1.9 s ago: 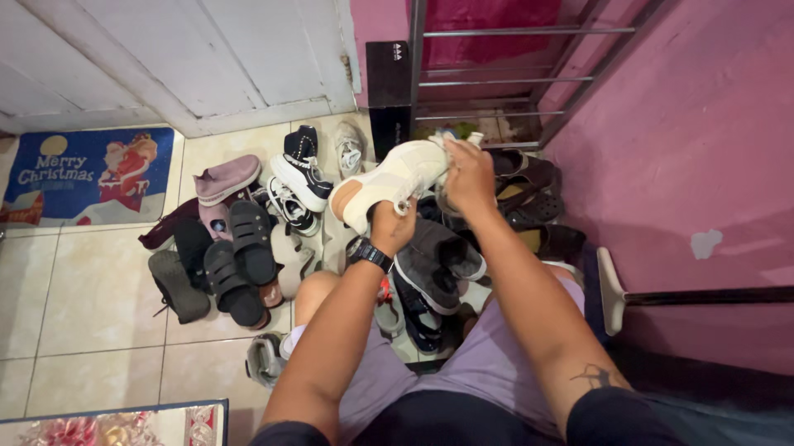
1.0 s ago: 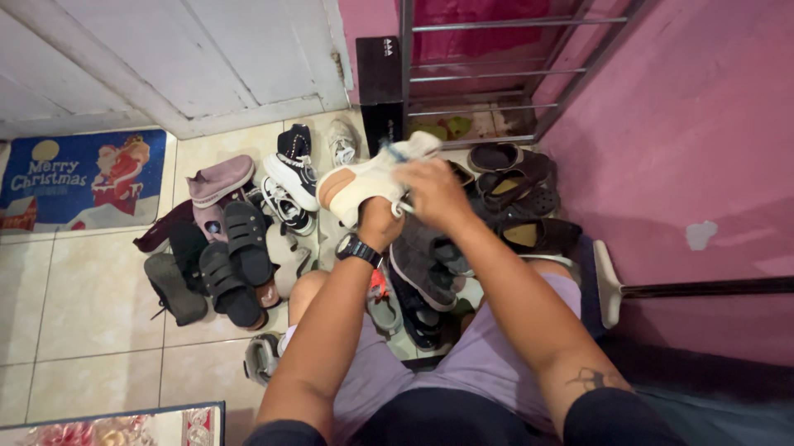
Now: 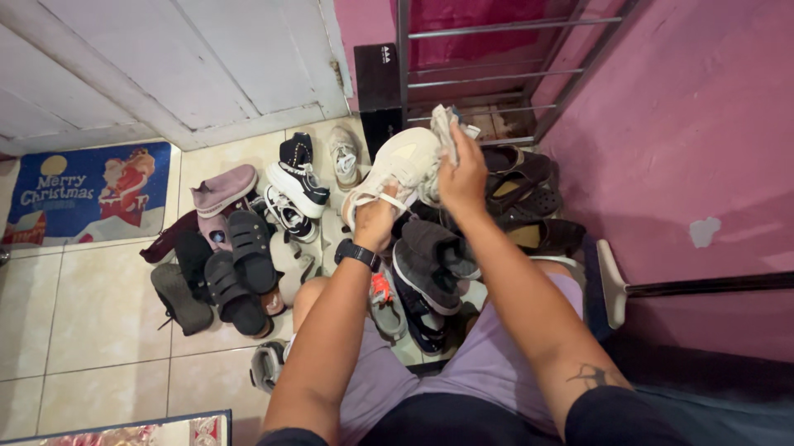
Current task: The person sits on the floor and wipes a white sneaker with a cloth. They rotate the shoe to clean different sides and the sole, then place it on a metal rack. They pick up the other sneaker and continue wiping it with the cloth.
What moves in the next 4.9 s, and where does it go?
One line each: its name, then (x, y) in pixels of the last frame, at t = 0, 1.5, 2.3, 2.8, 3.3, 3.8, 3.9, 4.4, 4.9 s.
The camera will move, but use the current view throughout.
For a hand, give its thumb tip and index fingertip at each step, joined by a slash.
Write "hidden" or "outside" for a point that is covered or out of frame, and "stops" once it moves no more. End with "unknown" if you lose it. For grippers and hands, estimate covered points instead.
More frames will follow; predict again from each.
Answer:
white sneaker with tan heel: (395, 173) (406, 185) (419, 188) (388, 168) (372, 150) (334, 169) (354, 160) (387, 181) (382, 178)
off-white cloth with blue trim: (447, 139) (431, 243) (470, 249) (440, 157) (399, 176) (381, 174) (386, 180) (437, 180) (426, 159)
left hand: (394, 183)/(400, 206) (370, 178)/(397, 175) (406, 232)/(421, 205) (408, 215)/(406, 202) (404, 196)/(401, 185) (351, 174)/(356, 167) (356, 171)/(365, 163) (348, 180)/(377, 165) (408, 222)/(408, 201)
right hand: (449, 154)/(455, 126) (404, 232)/(394, 204) (431, 224)/(419, 211) (444, 155)/(452, 129) (404, 196)/(405, 182) (394, 207)/(392, 180) (389, 212)/(382, 188) (440, 183)/(438, 164) (436, 170)/(433, 146)

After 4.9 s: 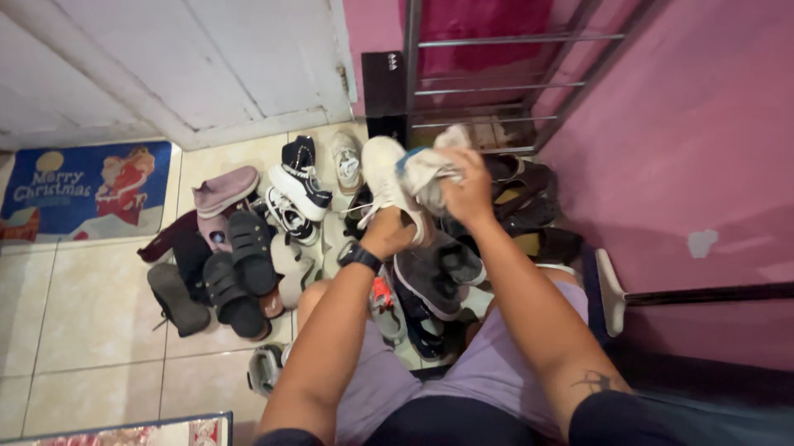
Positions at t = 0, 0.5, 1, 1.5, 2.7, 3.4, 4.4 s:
white sneaker with tan heel: (388, 183) (422, 197) (419, 189) (418, 193) (378, 169) (407, 136) outside
off-white cloth with blue trim: (433, 166) (438, 160) (434, 143) (458, 148) (439, 202) (437, 216) (558, 198)
left hand: (413, 228)/(413, 206) (438, 238)/(443, 216) (425, 239)/(437, 223) (422, 230)/(436, 207) (401, 205)/(399, 196) (402, 145)/(401, 129) (587, 118)/(605, 85)
right hand: (442, 177)/(440, 154) (453, 172)/(452, 149) (438, 170)/(439, 143) (469, 158)/(467, 138) (442, 198)/(444, 182) (453, 206)/(457, 194) (591, 132)/(549, 92)

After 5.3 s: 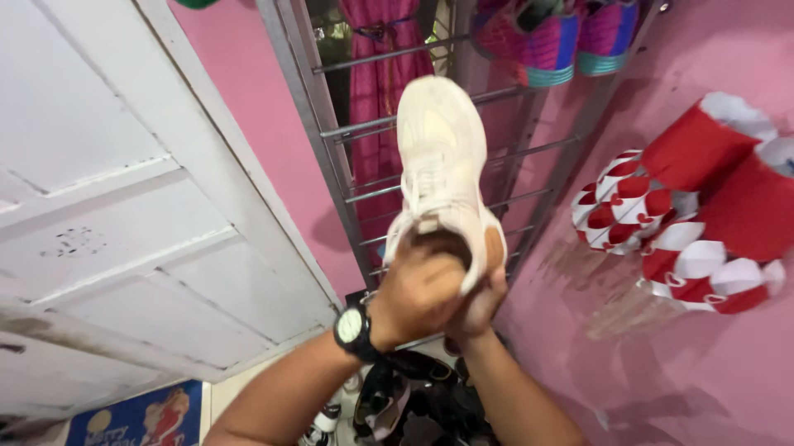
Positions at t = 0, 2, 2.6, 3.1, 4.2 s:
white sneaker with tan heel: (326, 375) (326, 375) (326, 375) (326, 375) (379, 229)
off-white cloth with blue trim: hidden (494, 117) (456, 164) (418, 264) (393, 307)
right hand: (503, 270)/(473, 236) (587, 90)/(509, 71) (483, 134)/(464, 132) (418, 250)/(423, 239) (393, 307)/(398, 291)

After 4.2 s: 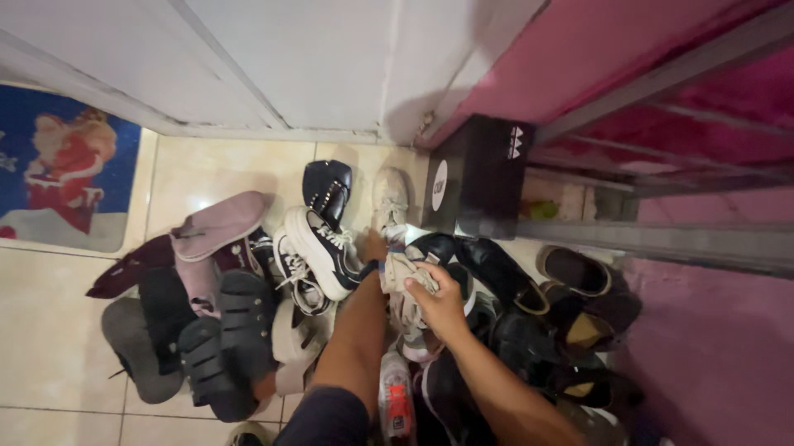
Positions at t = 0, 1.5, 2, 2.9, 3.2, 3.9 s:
white sneaker with tan heel: (392, 204) (447, 260) (425, 334) outside outside (267, 426)
off-white cloth with blue trim: (407, 282) (462, 275) hidden hidden (412, 353) (396, 297)
left hand: (385, 227)/(369, 218) (419, 257)/(410, 238) (397, 287)/(399, 280) (374, 349)/(391, 338) (355, 339)/(365, 332) (368, 335)/(372, 330)
right hand: (407, 281)/(412, 266) (470, 232)/(454, 224) (435, 278)/(431, 250) (399, 377)/(398, 330) (403, 346)/(414, 322) (409, 313)/(398, 293)

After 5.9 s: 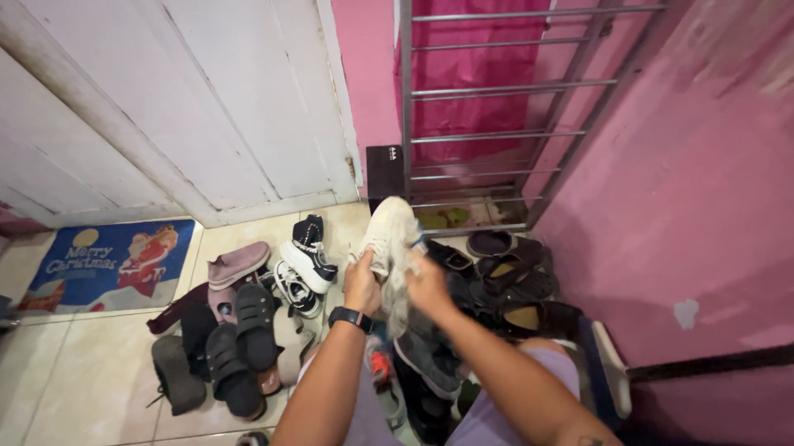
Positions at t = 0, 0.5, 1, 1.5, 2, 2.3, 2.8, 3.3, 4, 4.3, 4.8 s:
white sneaker with tan heel: (386, 235) (388, 235) (402, 250) (415, 254) (429, 275) (440, 288) (427, 280) (424, 280) (398, 259) (404, 270) (339, 252)
off-white cloth with blue trim: (402, 270) (416, 265) (443, 257) (453, 268) (473, 275) (483, 284) (457, 253) (460, 213) (442, 209) (413, 238) (392, 252)
left hand: (370, 249)/(378, 243) (368, 248)/(378, 241) (380, 264)/(393, 257) (403, 293)/(416, 280) (421, 319)/(432, 299) (427, 331)/(429, 322) (431, 325)/(437, 311) (430, 310)/(432, 291) (414, 294)/(408, 285) (421, 296)/(418, 284) (370, 256)/(367, 256)
right hand: (410, 264)/(411, 242) (415, 256)/(416, 249) (433, 226)/(430, 230) (428, 233)/(436, 228) (439, 249)/(446, 247) (444, 260)/(446, 256) (438, 244)/(451, 247) (453, 220)/(458, 210) (444, 235)/(444, 213) (421, 260)/(412, 241) (413, 273)/(405, 257)

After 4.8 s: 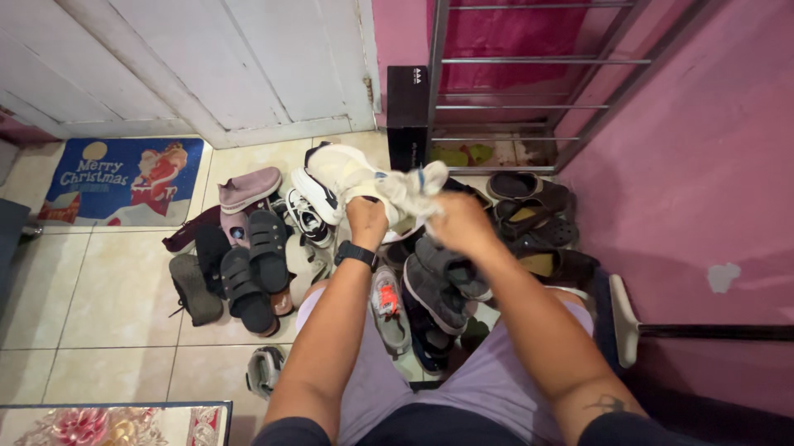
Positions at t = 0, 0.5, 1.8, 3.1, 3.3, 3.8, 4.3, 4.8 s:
white sneaker with tan heel: (352, 186) (379, 200) (390, 187) (426, 220) (400, 190) (437, 237) (412, 204) (433, 222)
off-white cloth with blue trim: (412, 190) (398, 185) (435, 189) (437, 185) (417, 190) (447, 186) (454, 190) (454, 172)
left hand: (386, 192)/(383, 191) (378, 177)/(394, 162) (384, 195)/(389, 183) (450, 249)/(448, 235) (431, 228)/(429, 216) (447, 268)/(447, 258) (423, 238)/(420, 234) (439, 255)/(439, 250)
right hand: (434, 213)/(426, 195) (415, 219)/(409, 213) (442, 187)/(437, 174) (433, 192)/(443, 161) (428, 214)/(422, 187) (433, 202)/(439, 172) (454, 178)/(455, 156) (442, 195)/(442, 165)

